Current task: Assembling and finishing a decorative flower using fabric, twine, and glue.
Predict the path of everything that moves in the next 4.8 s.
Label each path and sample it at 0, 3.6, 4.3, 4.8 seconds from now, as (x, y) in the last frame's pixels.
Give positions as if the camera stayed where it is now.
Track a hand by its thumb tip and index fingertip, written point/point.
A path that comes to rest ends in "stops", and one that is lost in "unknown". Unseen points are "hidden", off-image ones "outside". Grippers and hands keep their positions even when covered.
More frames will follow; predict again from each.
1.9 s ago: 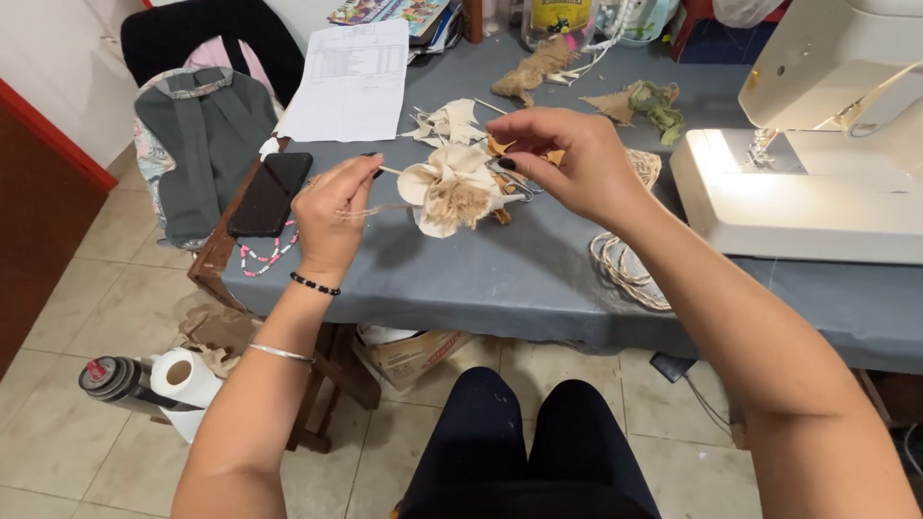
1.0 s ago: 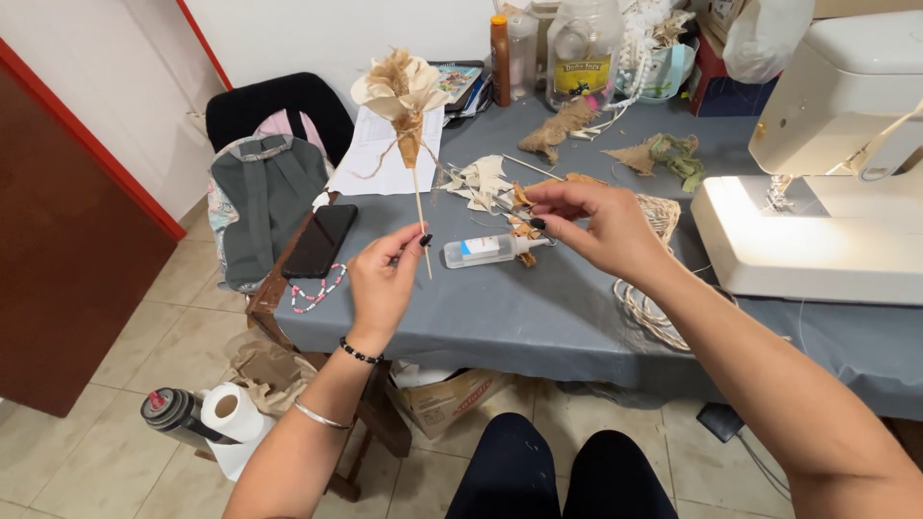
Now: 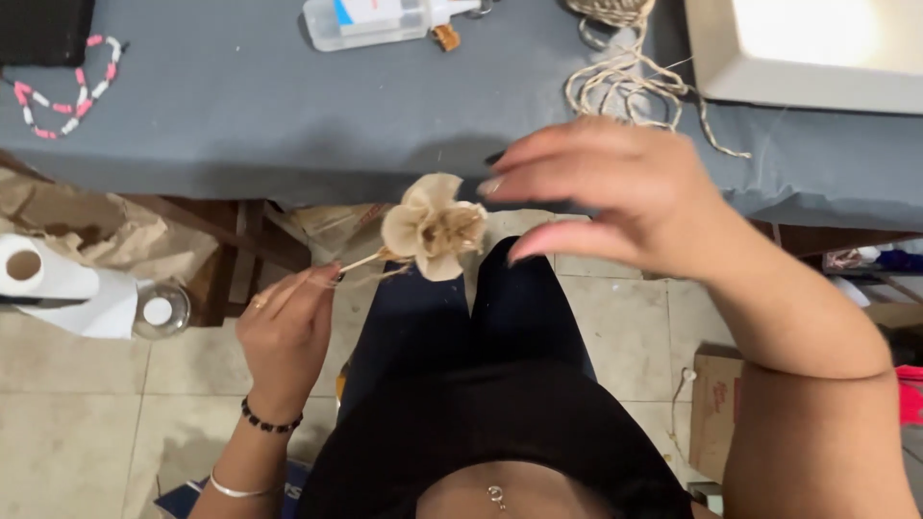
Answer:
cream fabric flower on a wooden stick: (430, 231) (410, 108) (492, 37) (601, 14)
silver metal scissors: hidden hidden (641, 221) (672, 273)
left hand: (333, 274)/(336, 273) (400, 234)/(409, 218) (491, 201)/(496, 189) (580, 167)/(573, 169)

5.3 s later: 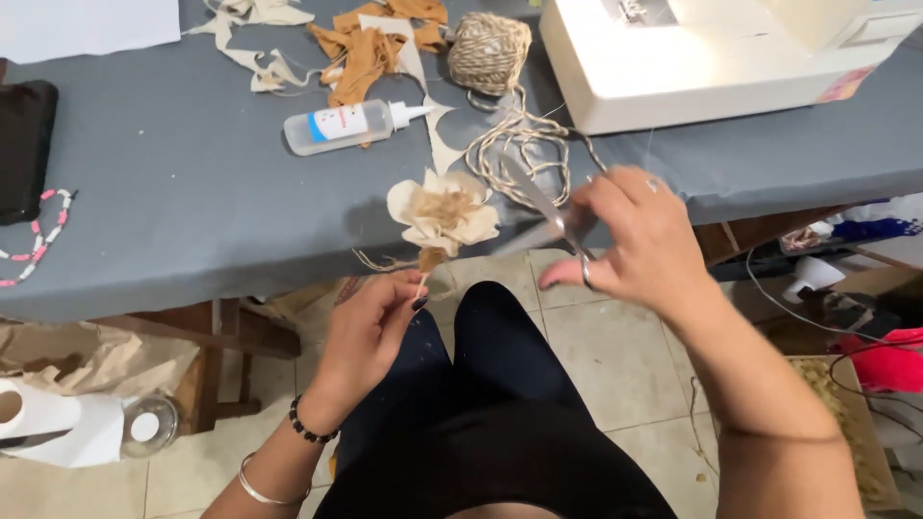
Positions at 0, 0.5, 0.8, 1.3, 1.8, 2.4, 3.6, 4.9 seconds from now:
cream fabric flower on a wooden stick: (440, 219) (445, 229) (439, 223) (438, 215) (444, 219) (449, 222) (467, 256) (460, 251)
silver metal scissors: (557, 226) (512, 220) (514, 217) (520, 194) (516, 211) (544, 204) (552, 232) (560, 203)
left hand: (418, 301)/(419, 293) (412, 308)/(417, 304) (407, 306)/(410, 302) (406, 299)/(409, 295) (407, 315)/(412, 307) (408, 319)/(414, 312) (388, 311)/(386, 310) (384, 315)/(386, 312)
right hand: (538, 289)/(575, 220) (509, 272)/(542, 216) (515, 261)/(550, 220) (527, 253)/(560, 206) (526, 254)/(562, 222) (554, 250)/(583, 220) (582, 282)/(603, 230) (572, 257)/(605, 221)

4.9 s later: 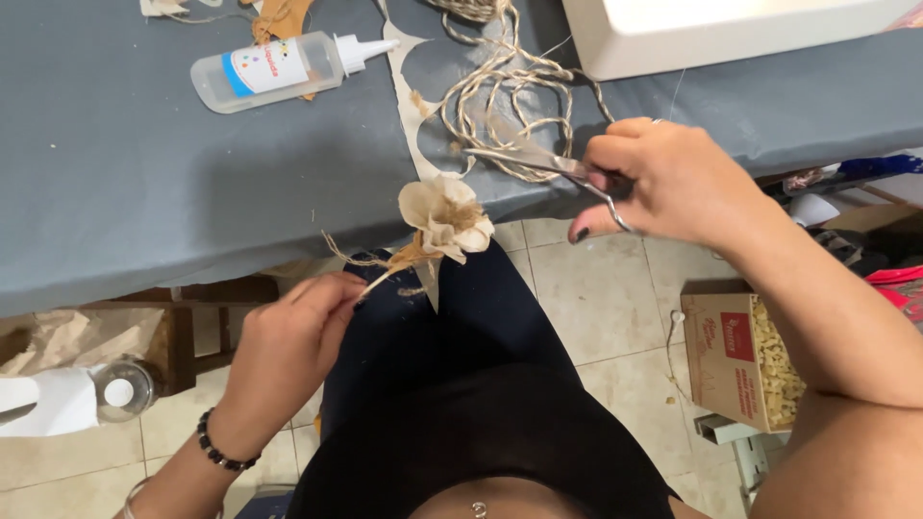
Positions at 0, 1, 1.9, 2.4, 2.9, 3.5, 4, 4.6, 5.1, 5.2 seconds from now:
cream fabric flower on a wooden stick: (441, 223) (456, 210) (448, 244) (451, 219) (429, 321) (413, 281) (424, 314) (444, 314) (448, 307) (448, 304)
silver metal scissors: (562, 166) (544, 197) (543, 249) (557, 202) (538, 128) (502, 98) (568, 241) (577, 268) (567, 265) (568, 262)
left hand: (355, 303)/(358, 298) (401, 316)/(413, 312) (405, 292)/(410, 285) (409, 285)/(414, 275) (375, 310)/(385, 294) (361, 304)/(372, 304) (338, 317)/(352, 303) (332, 305)/(353, 294) (339, 308)/(352, 299) (339, 308)/(353, 297)
right hand: (575, 235)/(615, 188) (550, 238)/(617, 205) (561, 311)/(604, 263) (576, 255)/(630, 226) (590, 166)/(593, 141) (553, 121)/(557, 99) (617, 284)/(615, 225) (634, 296)/(628, 240) (613, 280)/(626, 229) (610, 278)/(624, 225)

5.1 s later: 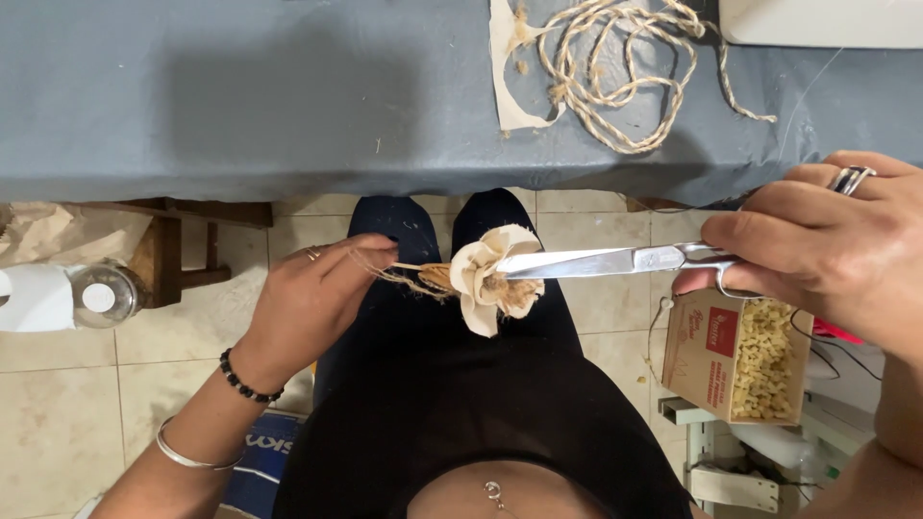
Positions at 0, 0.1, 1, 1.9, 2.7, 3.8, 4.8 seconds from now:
cream fabric flower on a wooden stick: (490, 280) (490, 276) (487, 297) (398, 214) (427, 211) (380, 189) (325, 217)
silver metal scissors: (642, 259) (642, 256) (635, 61) (567, 4) stops
left hand: (370, 263)/(388, 255) (370, 261)/(388, 253) (413, 274)/(428, 267) (389, 267)/(399, 259) (390, 264)/(402, 243) (361, 259)/(360, 260) (291, 286)/(301, 274)
right hand: (694, 286)/(717, 232) (688, 283)/(715, 227) (662, 126)/(702, 98) (469, 329)/(446, 313) (450, 363)/(453, 300) (581, 261)/(595, 255) (401, 487)/(348, 384)

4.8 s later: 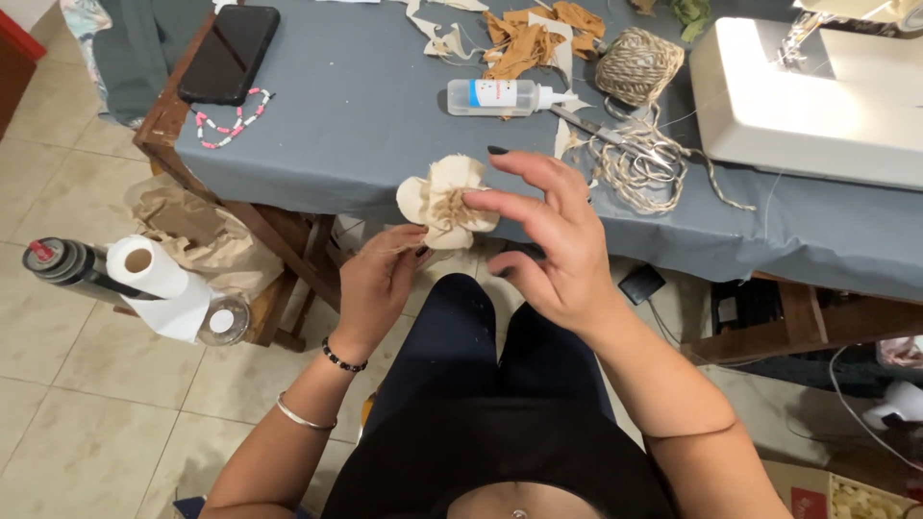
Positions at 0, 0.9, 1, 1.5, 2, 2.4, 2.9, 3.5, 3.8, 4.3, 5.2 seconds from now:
cream fabric flower on a wooden stick: (447, 205) (471, 194) (474, 197) (478, 179) (480, 169) outside outside outside outside outside outside
left hand: (412, 248)/(422, 238) (433, 251)/(445, 242) (434, 253)/(446, 242) (444, 254)/(450, 242) (454, 256)/(459, 247) (329, 117)/(329, 104) outside outside outside outside outside
right hand: (491, 251)/(475, 197) (507, 190)/(499, 183) (504, 195)/(501, 184) (535, 177)/(517, 153) (552, 163)/(541, 124) (502, 227)/(506, 220) (592, 237)/(593, 214) outside outside outside outside

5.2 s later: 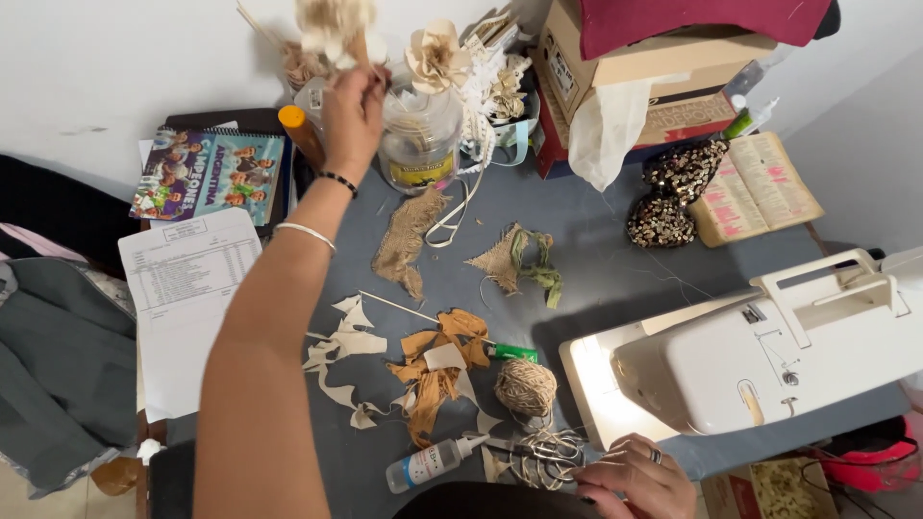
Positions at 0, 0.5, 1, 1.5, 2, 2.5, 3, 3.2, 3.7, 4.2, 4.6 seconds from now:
cream fabric flower on a wooden stick: (339, 26) (360, 24) (365, 19) (349, 31) (353, 39) (344, 29) (343, 53) (341, 55) (334, 69) stops
left hand: (378, 88)/(383, 88) (377, 74)/(390, 66) (380, 92)/(394, 88) (363, 78)/(375, 79) (369, 84)/(382, 83) (370, 80)/(378, 70) (377, 94)/(379, 109) (376, 99)/(384, 95) (372, 107)/(384, 108) (373, 109)/(381, 98) (350, 148)/(345, 122)
right hand: (579, 484)/(574, 476) (566, 482)/(563, 470) (568, 482)/(565, 467) (567, 482)/(566, 467) (565, 478)/(562, 462) (563, 480)/(560, 466) (563, 482)/(559, 466) (561, 482)/(558, 466) (560, 481)/(558, 465) (561, 485)/(560, 466) (561, 495)/(558, 479)

